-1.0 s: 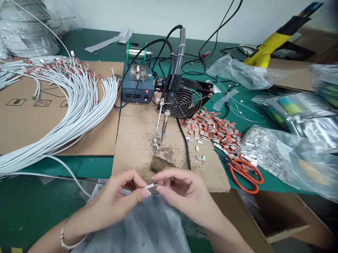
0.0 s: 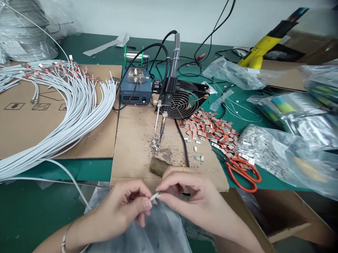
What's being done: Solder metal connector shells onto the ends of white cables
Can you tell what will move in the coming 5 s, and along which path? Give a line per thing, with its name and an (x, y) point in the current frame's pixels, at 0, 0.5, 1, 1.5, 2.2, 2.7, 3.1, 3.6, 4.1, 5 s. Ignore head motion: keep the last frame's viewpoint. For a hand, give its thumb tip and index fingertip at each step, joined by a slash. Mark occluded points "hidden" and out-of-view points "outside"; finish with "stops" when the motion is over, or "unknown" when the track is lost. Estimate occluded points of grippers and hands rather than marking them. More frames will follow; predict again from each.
white cable: (153, 198) (154, 200) (150, 196) (153, 200) (153, 192) (154, 193) (140, 175) (122, 176) (127, 166) (129, 165)
metal connector with orange insert: hidden hidden hidden hidden hidden hidden hidden hidden (170, 145) (164, 140)
left hand: (154, 198)/(150, 208) (156, 201)/(150, 210) (152, 200)/(148, 208) (156, 201)/(150, 210) (153, 194)/(146, 203) (156, 193)/(153, 203) (144, 176)/(140, 177) (149, 155)/(146, 157) (157, 144)/(155, 149) (158, 143)/(158, 146)
right hand: (157, 196)/(156, 197) (155, 197)/(156, 202) (158, 194)/(157, 184) (156, 199)/(158, 206) (155, 190)/(155, 192) (153, 194)/(162, 199) (201, 136)/(198, 137) (194, 129)/(190, 133) (166, 146)/(167, 146) (163, 141)/(162, 140)

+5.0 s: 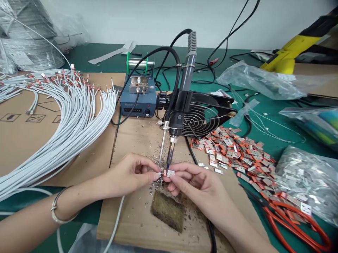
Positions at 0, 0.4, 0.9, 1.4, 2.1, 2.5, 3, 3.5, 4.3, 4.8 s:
white cable: (120, 207) (121, 207) (122, 208) (121, 210) (120, 210) (121, 210) (121, 209) (121, 211) (120, 218) (115, 234)
metal connector with orange insert: (170, 173) (170, 172) (170, 174) (170, 173) (170, 174) (171, 174) (170, 175) (171, 176) (170, 178) (168, 197)
left hand: (161, 174)/(162, 178) (160, 174)/(162, 178) (162, 175)/(161, 179) (161, 176)/(162, 178) (161, 176)/(162, 180) (161, 177)/(163, 180) (161, 176)/(163, 180) (162, 177)/(163, 182) (162, 181)/(160, 185) (164, 195)/(162, 206)
right hand: (168, 176)/(167, 171) (168, 176)/(168, 172) (171, 177)/(169, 173) (168, 177)/(169, 171) (168, 179)/(168, 172) (169, 177)/(169, 171) (169, 178)/(169, 172) (170, 178)/(169, 175) (170, 181)/(167, 177) (173, 197)/(164, 197)

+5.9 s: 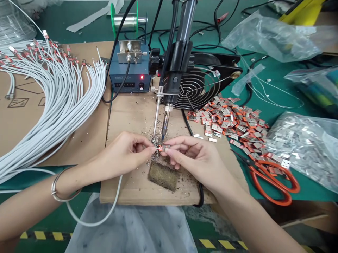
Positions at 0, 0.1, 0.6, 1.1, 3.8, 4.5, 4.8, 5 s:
white cable: hidden hidden hidden hidden hidden (156, 228) (156, 225) (146, 215)
right hand: (162, 151)/(162, 145) (164, 152)/(163, 145) (165, 150)/(164, 145) (164, 149)/(163, 144) (234, 252)/(224, 207) (152, 226)/(151, 229) (172, 218)/(176, 228) (181, 207)/(184, 211)

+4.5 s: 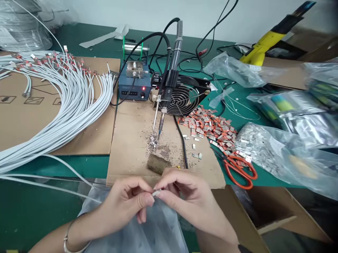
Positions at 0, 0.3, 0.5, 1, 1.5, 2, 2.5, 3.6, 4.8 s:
white cable: (156, 193) (157, 188) (149, 185) (148, 194) (149, 190) (151, 203) (155, 212) (132, 206) (149, 182)
left hand: (158, 194)/(150, 203) (154, 191)/(156, 203) (149, 183)/(155, 193) (147, 188)/(153, 206) (147, 185)/(151, 201) (152, 194)/(152, 214) (159, 203)/(153, 221) (150, 184)/(149, 190) (144, 185)/(152, 186)
right hand: (153, 191)/(153, 193) (168, 176)/(171, 183) (174, 172)/(176, 173) (157, 189)/(148, 192) (157, 189)/(148, 188) (159, 200)/(149, 201) (159, 209)/(154, 218) (150, 182)/(151, 177) (150, 180)/(152, 185)

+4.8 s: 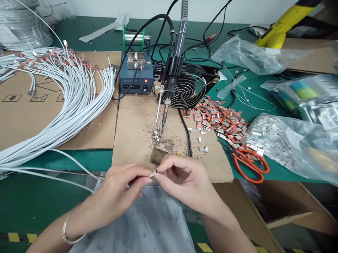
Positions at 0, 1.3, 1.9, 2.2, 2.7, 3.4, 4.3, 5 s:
white cable: (152, 175) (115, 174) (125, 159) (126, 159) (126, 158) (127, 156) (126, 157) (127, 154)
metal connector with orange insert: hidden (196, 116) (167, 139) (164, 131) stops
left hand: (148, 178)/(155, 179) (144, 148)/(149, 149) (155, 137)/(158, 138) (155, 135)/(158, 136) (155, 135)/(159, 135) (155, 134)/(159, 135) (155, 134)/(159, 136) (152, 131)/(154, 131)
right hand: (153, 173)/(156, 178) (198, 116)/(196, 116) (166, 139)/(169, 142) (162, 132)/(163, 132) stops

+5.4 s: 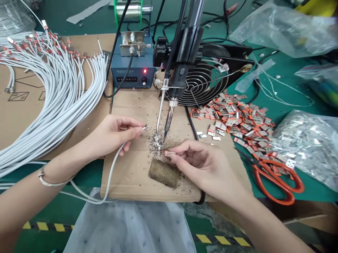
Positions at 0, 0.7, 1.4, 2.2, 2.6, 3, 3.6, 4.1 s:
white cable: (113, 165) (114, 175) (116, 174) stops
metal connector with orange insert: (170, 153) (166, 145) (167, 140) stops
left hand: (144, 132)/(146, 130) (151, 146)/(159, 145) (154, 144)/(161, 143) stops
right hand: (168, 153)/(171, 154) (164, 147)/(166, 146) (164, 143)/(165, 139) (167, 143)/(167, 137) (167, 141)/(166, 137) (165, 141)/(166, 137) (165, 142)/(165, 140) (166, 142)/(166, 141)

